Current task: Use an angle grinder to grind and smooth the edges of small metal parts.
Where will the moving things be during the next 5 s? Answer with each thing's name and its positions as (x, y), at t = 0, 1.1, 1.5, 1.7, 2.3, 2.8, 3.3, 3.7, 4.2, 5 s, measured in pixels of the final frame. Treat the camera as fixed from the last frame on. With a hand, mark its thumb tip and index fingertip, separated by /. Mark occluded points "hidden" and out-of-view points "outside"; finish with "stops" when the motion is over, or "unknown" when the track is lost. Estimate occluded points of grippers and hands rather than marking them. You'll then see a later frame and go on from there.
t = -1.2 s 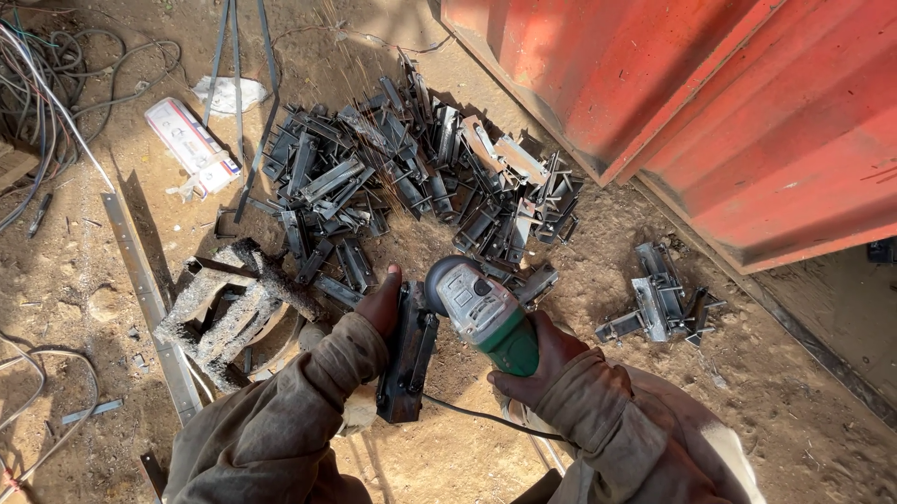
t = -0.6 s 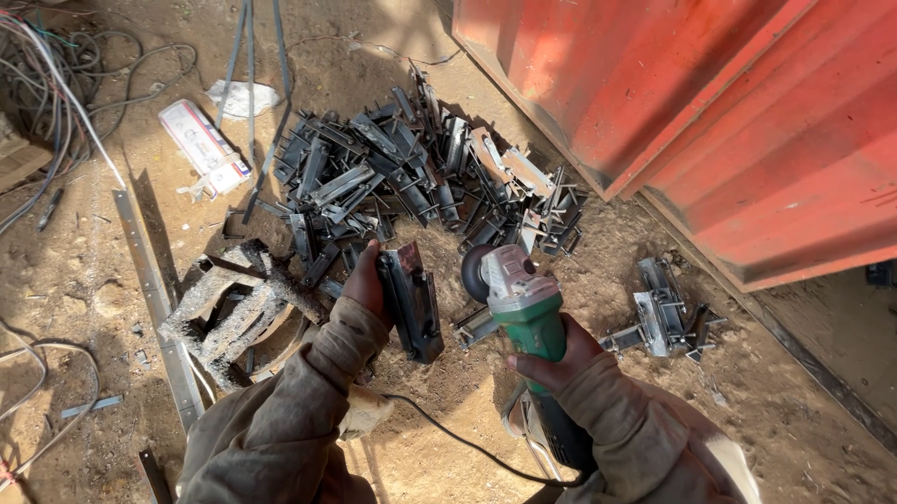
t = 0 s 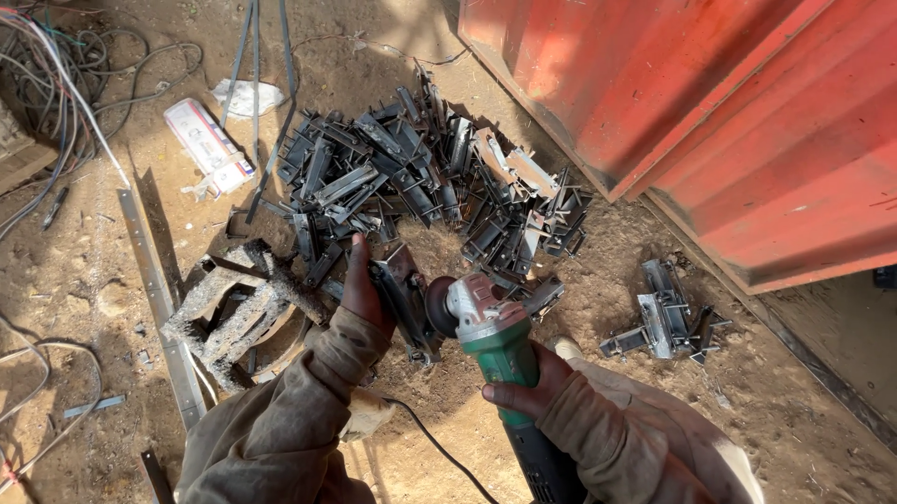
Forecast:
green angle grinder: (505, 361) (508, 368) (504, 363) (505, 363) (503, 373) (500, 379) (504, 374) (506, 373) (509, 368) (504, 375)
dark metal bracket with red patch: (405, 298) (403, 299) (398, 293) (399, 293) (399, 291) (389, 284) (392, 289) (396, 294) (403, 298) (377, 274)
left hand: (358, 235)/(403, 259) (354, 238)/(399, 261) (335, 237)/(385, 257) (338, 237)/(385, 250) (346, 241)/(382, 242) (332, 234)/(374, 232) (337, 236)/(374, 233) (341, 235)/(371, 237) (346, 240)/(378, 238) (304, 228)/(357, 245)
right hand: (487, 387)/(493, 352) (489, 390)/(505, 351) (485, 391)/(504, 349) (486, 391)/(506, 352) (484, 399)/(501, 349) stops

